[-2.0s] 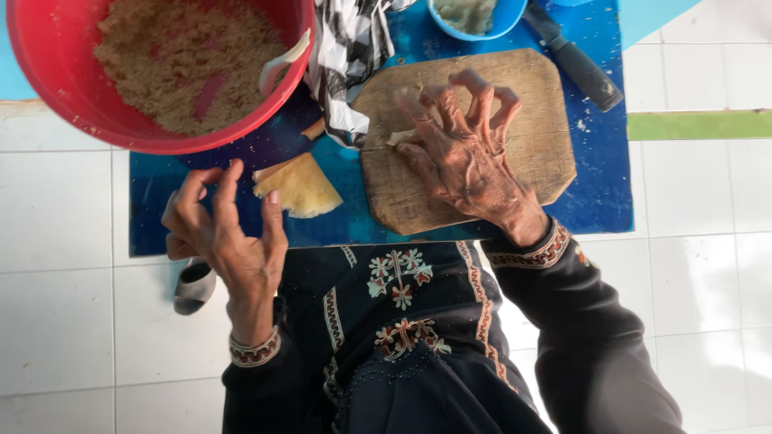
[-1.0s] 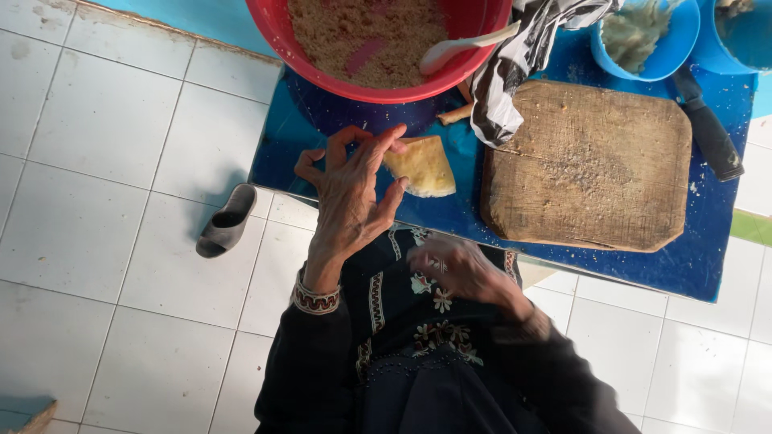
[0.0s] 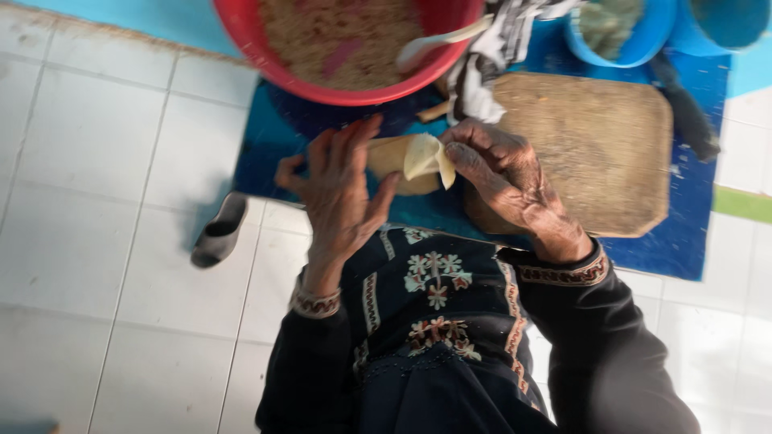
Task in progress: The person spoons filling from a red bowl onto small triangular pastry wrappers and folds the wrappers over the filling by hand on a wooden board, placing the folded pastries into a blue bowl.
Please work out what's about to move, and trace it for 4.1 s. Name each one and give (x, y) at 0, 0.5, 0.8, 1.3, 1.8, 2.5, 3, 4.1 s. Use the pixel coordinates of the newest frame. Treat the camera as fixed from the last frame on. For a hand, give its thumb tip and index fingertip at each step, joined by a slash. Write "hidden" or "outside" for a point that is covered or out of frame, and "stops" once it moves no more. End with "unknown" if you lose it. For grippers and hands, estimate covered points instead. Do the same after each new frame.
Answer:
triangular pastry wrapper: (428, 159) (531, 161) (538, 175) stops
left hand: (401, 171)/(371, 116) (399, 180)/(370, 128) (500, 215)/(503, 182) (505, 206)/(503, 183) (516, 213)/(514, 159) (515, 221)/(502, 163) (516, 220)/(503, 162) (510, 218)/(505, 183)
right hand: (451, 156)/(444, 156) (551, 185)/(551, 172) (549, 206)/(563, 177) (548, 203)/(563, 180) (625, 95)/(629, 63) (594, 90)/(599, 83) (597, 89)/(605, 83) (564, 184)/(559, 170)

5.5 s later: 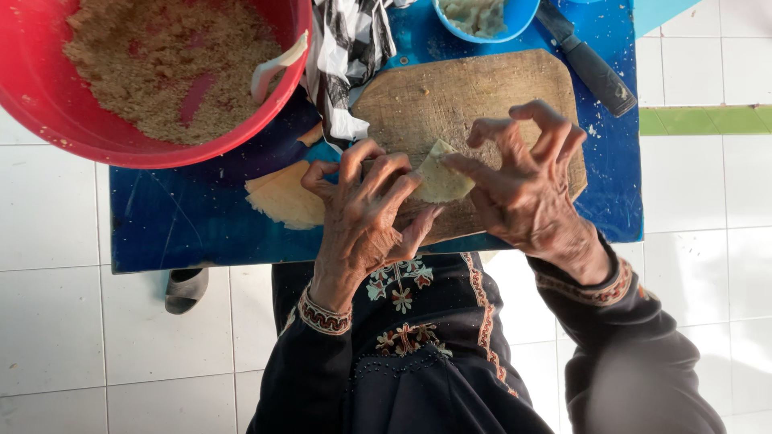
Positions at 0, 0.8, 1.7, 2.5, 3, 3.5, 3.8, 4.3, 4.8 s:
left hand: (435, 212)/(416, 187) (434, 212)/(417, 186) (433, 209)/(414, 184) (435, 206)/(417, 178) (434, 208)/(417, 179) (439, 209)/(422, 180) (441, 201)/(423, 173) stops
right hand: (474, 184)/(446, 163) (485, 182)/(462, 153) (469, 167)/(462, 155) (500, 192)/(469, 177) (473, 198)/(452, 175) (492, 189)/(481, 173) (445, 194)/(444, 170) (274, 49)/(270, 22) (313, 25)/(298, 9)

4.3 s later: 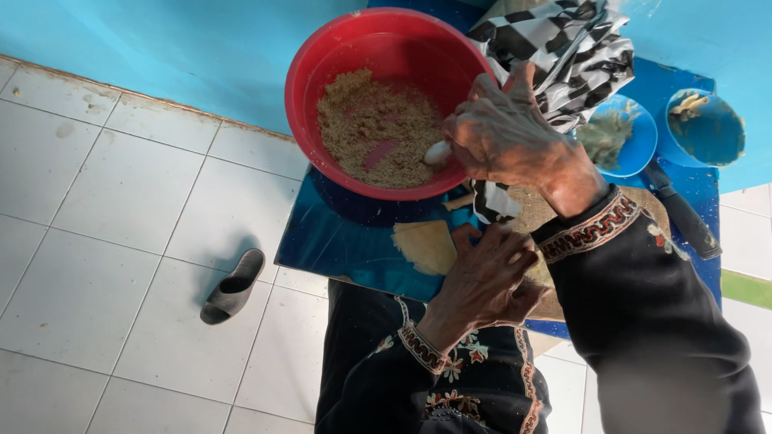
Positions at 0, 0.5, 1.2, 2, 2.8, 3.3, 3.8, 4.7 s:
white plastic spoon: (439, 152) (434, 154) (428, 157) (572, 240) (557, 267) (560, 268) (517, 165) (420, 168)
left hand: (542, 290)/(530, 259) (541, 290)/(530, 262) (536, 292)/(536, 254) (527, 283)/(524, 256) (519, 283)/(515, 258) (522, 283)/(516, 258) (525, 282)/(522, 256) (514, 283)/(510, 268)
right hand: (444, 145)/(447, 128) (472, 136)/(464, 123) (448, 146)/(453, 147) (603, 239)/(598, 242) (592, 276)/(591, 258) (594, 279)/(593, 264) (564, 195)/(542, 171) (565, 285)/(576, 278)

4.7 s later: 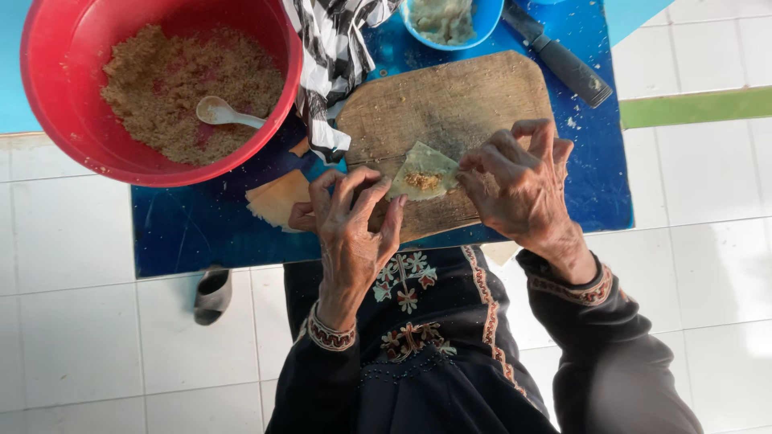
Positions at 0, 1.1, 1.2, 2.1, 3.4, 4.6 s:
triangular pastry wrapper: (425, 174) (411, 191) (409, 192) (426, 173) (419, 165) (417, 163)
left hand: (400, 199)/(387, 186) (392, 200)/(374, 190) (395, 198)/(382, 190) (403, 192)/(398, 184) (413, 198)/(415, 184) (410, 188)/(416, 170)
right hand: (461, 180)/(467, 169) (362, 116)/(338, 104) (317, 87)/(264, 75) (454, 178)/(459, 162) (432, 202)/(430, 179) (425, 187)/(427, 173)

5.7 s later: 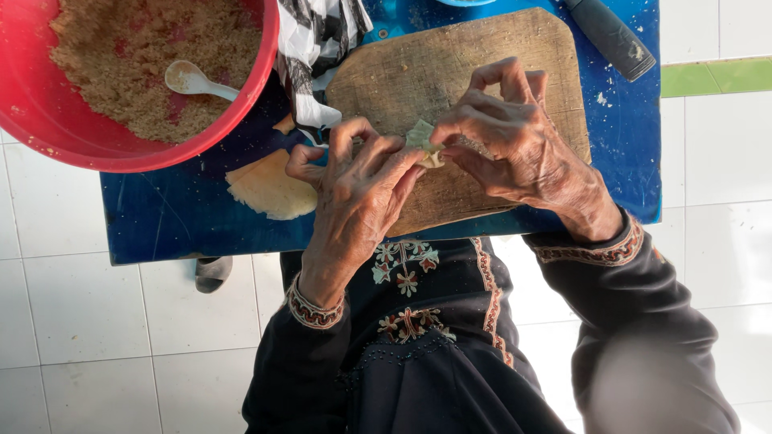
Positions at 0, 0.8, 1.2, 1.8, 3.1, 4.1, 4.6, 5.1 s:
triangular pastry wrapper: (423, 143) (421, 134) (423, 134) (421, 133) (424, 111) hidden hidden hidden
left hand: (421, 175)/(420, 154) (416, 165)/(416, 150) (418, 159)/(416, 134) (413, 156)/(411, 131) (259, 180)/(229, 170) (267, 197)/(232, 144) (301, 188)/(234, 139) (283, 183)/(225, 138)
right hand: (440, 165)/(439, 141) (429, 160)/(431, 143) (432, 157)/(431, 137) (429, 156)/(426, 127) (431, 132)/(432, 98) (301, 200)/(295, 179) (308, 180)/(301, 167) (302, 177)/(295, 164)

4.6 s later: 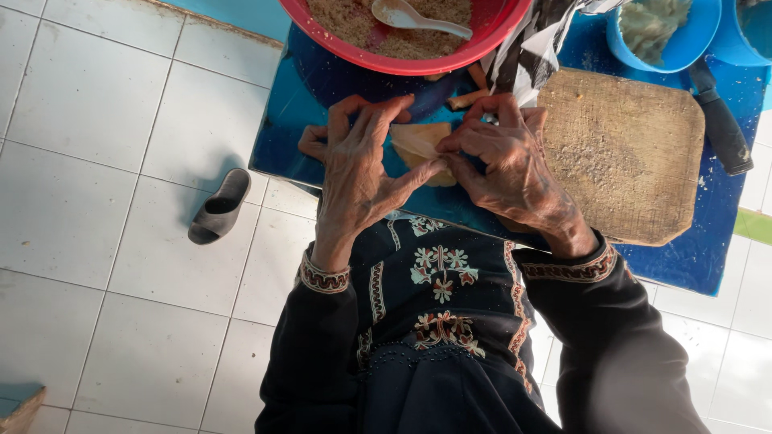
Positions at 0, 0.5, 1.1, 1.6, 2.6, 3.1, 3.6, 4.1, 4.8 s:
triangular pastry wrapper: (421, 145) (421, 143) (433, 136) (594, 136) (534, 214) (554, 195) stops
left hand: (438, 167)/(407, 102) (425, 157)/(408, 98) (427, 158)/(412, 151) (419, 159)/(402, 159) (514, 225)/(522, 197) (525, 216)/(534, 189) (523, 220)/(534, 176) stops
right hand: (443, 163)/(444, 149) (442, 158)/(442, 145) (448, 149)/(451, 131) (598, 163)/(609, 161) (538, 201)/(551, 181) (588, 172)/(595, 153) (628, 91)/(629, 72) (616, 90)/(638, 72) (627, 91)/(641, 79)

